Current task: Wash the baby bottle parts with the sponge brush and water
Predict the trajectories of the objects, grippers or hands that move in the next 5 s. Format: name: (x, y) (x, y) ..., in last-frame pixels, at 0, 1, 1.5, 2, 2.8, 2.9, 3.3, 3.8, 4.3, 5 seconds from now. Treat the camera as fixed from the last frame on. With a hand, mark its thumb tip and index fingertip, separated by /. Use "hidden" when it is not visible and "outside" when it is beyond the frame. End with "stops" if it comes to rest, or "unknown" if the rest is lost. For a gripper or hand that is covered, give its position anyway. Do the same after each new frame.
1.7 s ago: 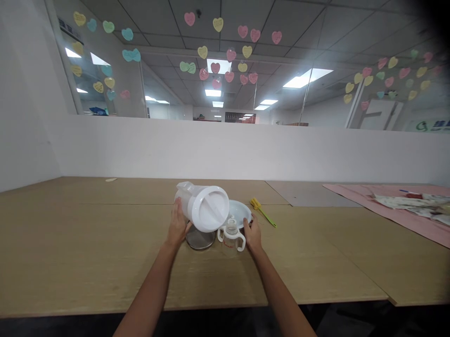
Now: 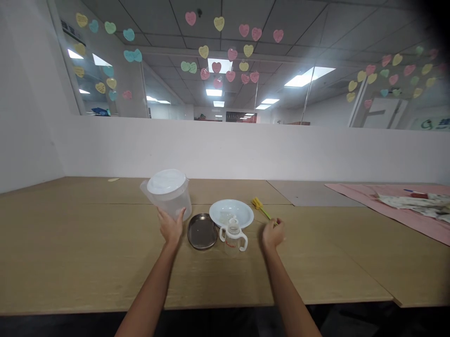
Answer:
yellow sponge brush with green handle: (262, 210) (261, 200) (260, 195) (258, 194) (261, 194) (260, 196) (254, 197) (247, 200) (239, 210) (238, 211)
bottle straw with white weight: hidden hidden hidden (232, 218) (230, 217) (230, 216) (217, 217) (212, 212) (217, 210) (216, 213)
left hand: (184, 209)/(157, 206) (185, 210)/(161, 205) (218, 216)/(221, 214) (232, 217)/(231, 222) (230, 210)/(232, 212) (230, 213)/(230, 211) (222, 217)/(222, 213) (218, 213)/(217, 211) stops

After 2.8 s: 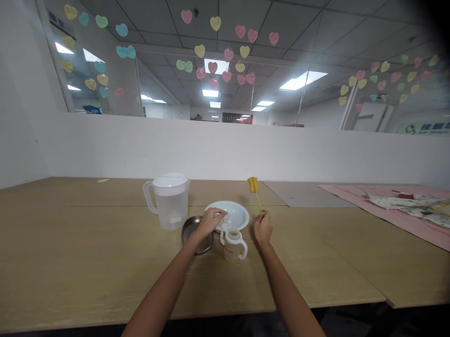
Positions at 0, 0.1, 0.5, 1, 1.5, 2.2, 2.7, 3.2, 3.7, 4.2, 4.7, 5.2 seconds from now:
yellow sponge brush with green handle: (257, 196) (256, 198) (249, 199) (243, 202) (234, 212) (234, 213) (233, 215) (237, 211) (231, 217) (232, 218) (231, 223) (233, 219)
bottle straw with white weight: (226, 219) (225, 218) (212, 219) (207, 215) (212, 213) (211, 215) (212, 218) (213, 215) (209, 209) (208, 208) (209, 212) (202, 205)
left hand: (225, 212)/(227, 214) (225, 215)/(226, 213) (217, 220)/(217, 215) (213, 215)/(212, 213) (213, 214)/(213, 212) (214, 214)/(213, 214) (213, 214)/(216, 222) (215, 217)/(217, 213) (212, 213)/(211, 210) (211, 212)/(211, 209) (214, 215)/(212, 213) (204, 209)/(201, 208)
right hand: (262, 216)/(261, 211) (263, 216)/(262, 210) (260, 215)/(259, 212) (256, 214)/(254, 214) (251, 213)/(252, 224) (251, 214)/(251, 225) (251, 215)/(251, 226) (254, 213)/(252, 222) (250, 215)/(250, 225) (253, 215)/(252, 223) (251, 217)/(250, 226) (254, 215)/(253, 222)

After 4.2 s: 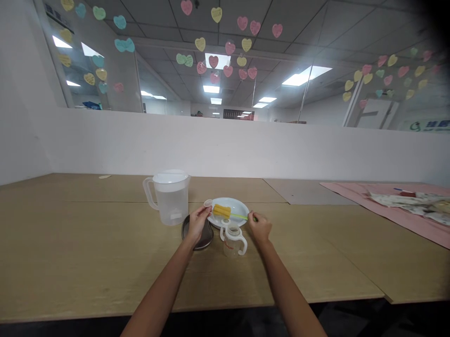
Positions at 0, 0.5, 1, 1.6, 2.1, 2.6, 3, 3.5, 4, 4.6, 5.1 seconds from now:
yellow sponge brush with green handle: (233, 214) (231, 220) (234, 216) (244, 197) (243, 210) (238, 214) (238, 211) (238, 212) (241, 208) stops
bottle straw with white weight: (209, 204) (210, 208) (202, 201) (199, 212) hidden hidden hidden hidden hidden hidden hidden
left hand: (212, 209)/(211, 206) (215, 211)/(212, 209) (204, 205)/(202, 204) (199, 214)/(199, 212) (200, 215)/(200, 215) (216, 218)/(218, 219) (218, 219)/(218, 212) (215, 217)/(212, 205) (217, 217)/(219, 204) (219, 216)/(219, 208) (215, 214)/(214, 204)
right hand: (253, 212)/(252, 220) (251, 214)/(250, 222) (254, 212)/(253, 219) (255, 209)/(253, 210) (254, 208)/(251, 212) (251, 209)/(250, 217) (252, 208)/(251, 216) (252, 207)/(251, 215) (255, 207)/(254, 215) (253, 207)/(253, 215) (258, 205)/(257, 214)

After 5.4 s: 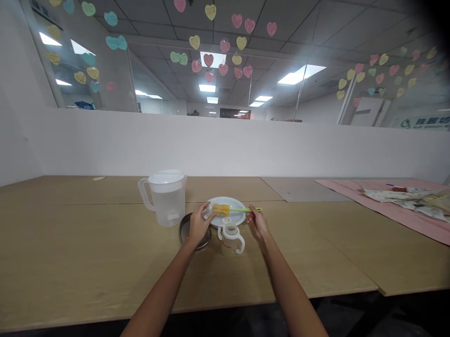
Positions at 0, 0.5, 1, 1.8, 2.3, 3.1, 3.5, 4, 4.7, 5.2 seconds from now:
yellow sponge brush with green handle: (234, 210) (235, 210) (234, 210) (235, 214) (249, 203) (239, 212) (237, 213) (236, 212) (240, 208) (237, 208)
clear bottle cap: (209, 212) (213, 211) (212, 212) (214, 213) (194, 212) (190, 223) stops
left hand: (215, 213)/(211, 204) (218, 215)/(214, 204) (218, 216)/(215, 206) (217, 216)/(214, 206) (196, 214)/(196, 204) (215, 217)/(217, 217) (223, 217)/(223, 221) (214, 214)/(214, 210) (217, 215)/(216, 209) (214, 215)/(211, 208)
right hand: (250, 204)/(249, 210) (252, 203)/(252, 210) (251, 203)/(252, 210) (251, 204)/(252, 211) (263, 204)/(264, 211) (253, 206)/(251, 212) (252, 206)/(251, 213) (254, 204)/(254, 211) stops

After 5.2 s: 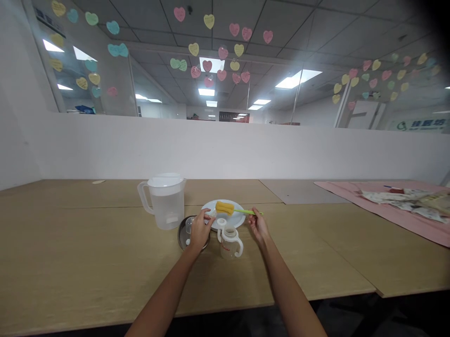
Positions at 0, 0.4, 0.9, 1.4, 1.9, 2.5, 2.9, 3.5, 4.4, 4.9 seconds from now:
clear silicone bottle nipple: (210, 218) (209, 217) (209, 219) (207, 214) (209, 217) (211, 216) (200, 216) hidden hidden hidden
left hand: (213, 218)/(211, 211) (213, 217)/(210, 212) (213, 218)/(211, 219) (209, 215)/(211, 210) (213, 218)/(210, 218) (215, 218)/(213, 218) (201, 216)/(202, 214) (196, 221)/(203, 220) (220, 223)/(218, 219) (219, 222)/(216, 210)

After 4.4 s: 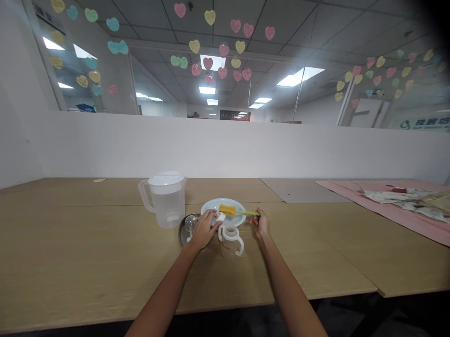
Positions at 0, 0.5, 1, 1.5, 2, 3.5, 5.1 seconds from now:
clear baby bottle with white handles: (230, 241) (230, 241) (230, 241) (230, 241) (230, 241) (230, 241) (212, 224)
white bottle collar ring: (220, 218) (217, 216) (211, 215) (212, 210) (220, 217) (204, 225) hidden
left hand: (220, 221)/(219, 218) (219, 220)/(217, 209) (214, 218)/(214, 207) (215, 215)/(213, 205) (221, 220)/(222, 211) (204, 228)/(204, 222) (221, 226)/(210, 213)

